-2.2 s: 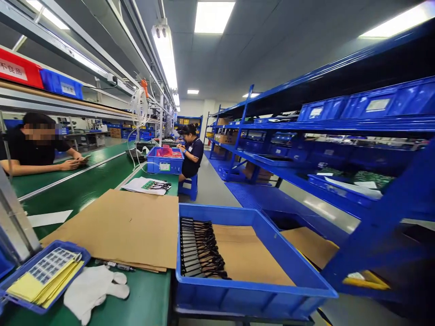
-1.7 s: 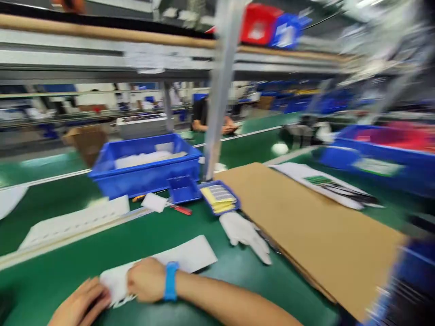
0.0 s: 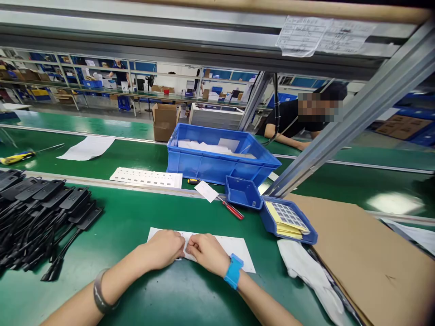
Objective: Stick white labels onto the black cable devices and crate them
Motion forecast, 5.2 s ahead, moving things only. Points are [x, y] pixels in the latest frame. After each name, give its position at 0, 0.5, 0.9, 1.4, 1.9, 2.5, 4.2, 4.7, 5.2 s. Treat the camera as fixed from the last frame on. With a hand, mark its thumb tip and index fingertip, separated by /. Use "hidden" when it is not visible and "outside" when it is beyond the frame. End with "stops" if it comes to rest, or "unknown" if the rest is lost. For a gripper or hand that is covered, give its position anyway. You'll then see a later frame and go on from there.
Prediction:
white label backing sheet: [202, 248] [200, 245] [197, 244] [194, 235] [198, 231] [200, 231] [192, 226] [209, 224] [191, 223]
left hand: [181, 250]/[178, 254] [189, 248]/[186, 248] [193, 247]/[192, 246] [206, 246]/[198, 246] [212, 244]/[203, 239] [212, 242]/[203, 241] [181, 217]/[180, 222] unknown
right hand: [192, 248]/[190, 256] [197, 248]/[195, 256] [205, 248]/[202, 253] [211, 245]/[210, 251] [221, 246]/[219, 248] [232, 244]/[229, 246] [220, 235]/[220, 237] [219, 229]/[221, 229] [223, 235]/[226, 236]

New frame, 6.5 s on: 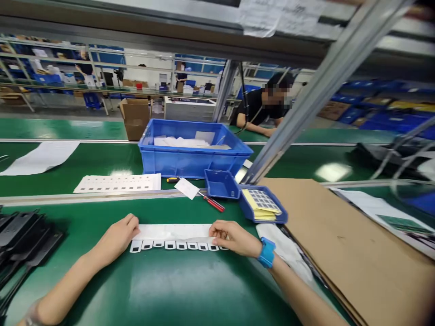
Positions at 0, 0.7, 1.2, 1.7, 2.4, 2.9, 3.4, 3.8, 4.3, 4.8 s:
white label backing sheet: [178, 236] [181, 226] [173, 218] [165, 211] [160, 214] stops
black cable device: hidden hidden [11, 273] [87, 243] [153, 217] [187, 248] [195, 258] [197, 260] [197, 260] [187, 252]
white label: hidden hidden hidden [205, 212] [209, 202] [199, 249] [196, 257] [198, 259] [198, 259] [187, 251]
left hand: [138, 226]/[136, 233] [124, 227]/[121, 233] [39, 234]/[34, 222] unknown
right hand: [214, 240]/[213, 242] [218, 226]/[219, 229] unknown

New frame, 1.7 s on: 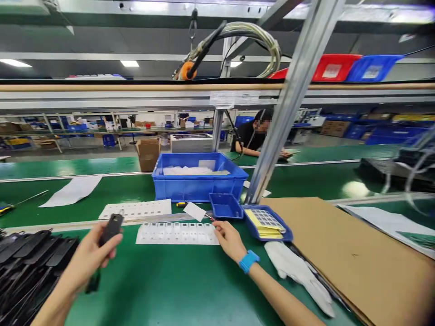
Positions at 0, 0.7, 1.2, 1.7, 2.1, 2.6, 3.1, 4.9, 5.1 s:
black cable device: [115, 260] [168, 238] [200, 265] [209, 275] [210, 277] [210, 277] [200, 270] [248, 247] [248, 247]
black cable device: hidden hidden hidden hidden hidden hidden hidden [78, 276] [103, 278]
white label: [215, 234] [217, 223] [211, 266] [209, 274] [212, 276] [212, 276] [200, 269] [247, 246] [247, 246]
white label: hidden [201, 235] [201, 235] [201, 235] [201, 235] [201, 235] [201, 235] [210, 247] [203, 254]
right hand: [215, 230]/[211, 226] [225, 221]/[225, 224] [213, 247]/[215, 252] [210, 256]/[210, 260] [209, 257]/[210, 260] [210, 256]/[210, 257] [196, 283]/[195, 249] [220, 246]/[219, 245] [214, 250]/[212, 251]

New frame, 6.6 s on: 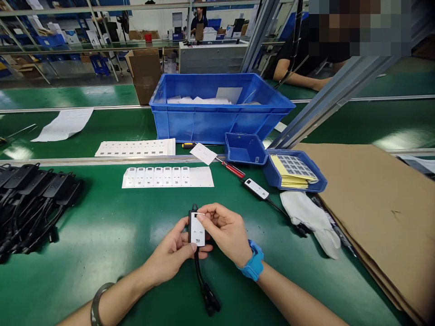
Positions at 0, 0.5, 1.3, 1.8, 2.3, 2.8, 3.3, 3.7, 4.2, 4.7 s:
black cable device: [196, 229] [197, 229] [187, 227] [241, 196] [249, 195] stops
black cable device: hidden hidden hidden hidden hidden [42, 209] [148, 204] [180, 218] [192, 228] [195, 229]
white label: [198, 229] [199, 230] [187, 226] [219, 208] [247, 193] stops
white label: [186, 177] [186, 177] [186, 177] [186, 177] [183, 178] [197, 201] [200, 208] [204, 216] [194, 228] [196, 230]
left hand: [201, 241]/[200, 218] [203, 243]/[202, 221] [190, 224]/[189, 210] [166, 205]/[167, 190] [162, 206]/[163, 192] [52, 201]/[33, 198] [155, 201]/[156, 206] [189, 238]/[185, 212] [198, 244]/[195, 219] [198, 243]/[196, 220]
right hand: [199, 215]/[197, 216] [200, 216]/[199, 215] [192, 224]/[186, 202] [229, 196]/[221, 179] [188, 170]/[188, 175] [211, 199]/[210, 197] [215, 202]/[212, 206] [214, 202]/[212, 207] [197, 212]/[199, 217] [197, 215]/[199, 220]

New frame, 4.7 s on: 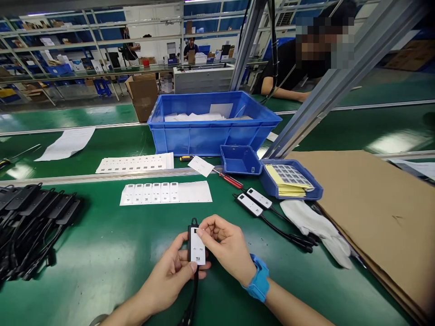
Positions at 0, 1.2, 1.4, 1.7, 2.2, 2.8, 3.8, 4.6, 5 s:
black cable device: [196, 245] [186, 243] [186, 245] [201, 218] [250, 207] stops
black cable device: hidden hidden hidden hidden hidden [62, 228] [138, 216] [193, 247] [195, 249]
white label: [198, 246] [186, 243] [186, 245] [200, 217] [250, 206] stops
white label: [175, 192] [175, 192] [175, 192] [175, 192] [175, 192] [189, 218] [194, 228] [194, 248] [196, 249]
left hand: [200, 261]/[197, 235] [185, 239]/[187, 229] [187, 240]/[187, 230] [177, 232]/[182, 215] [159, 223]/[156, 205] [88, 217]/[82, 209] [146, 214]/[147, 216] [199, 267]/[194, 232] [198, 264]/[193, 229]
right hand: [198, 230]/[200, 235] [189, 241]/[184, 217] [190, 240]/[183, 219] [204, 225]/[195, 198] [186, 189]/[178, 187] [203, 221]/[202, 217] [209, 224]/[206, 228] [195, 229]/[197, 235] [196, 231]/[198, 236]

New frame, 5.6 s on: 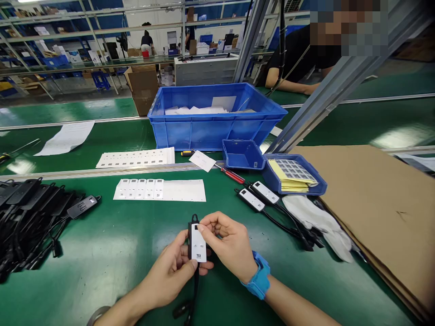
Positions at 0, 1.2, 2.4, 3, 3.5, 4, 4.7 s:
black cable device: [197, 243] [201, 205] [248, 201] stops
black cable device: [82, 206] [82, 206] [71, 217] [183, 231] [195, 240] [197, 241] [186, 235]
white label: [198, 243] [201, 205] [248, 200] stops
white label: [158, 189] [158, 189] [190, 219] [200, 231] [197, 240] [198, 241] [186, 233]
left hand: [198, 256]/[198, 229] [180, 227]/[183, 206] [69, 215]/[74, 211] [189, 242]/[185, 227] [199, 258]/[193, 227] [199, 256]/[193, 226] [179, 232]/[186, 223]
right hand: [199, 224]/[201, 230] [208, 219]/[200, 191] [204, 219]/[204, 219] [205, 216]/[207, 221] [197, 225]/[200, 228] [198, 224]/[201, 229] [179, 259]/[183, 212]

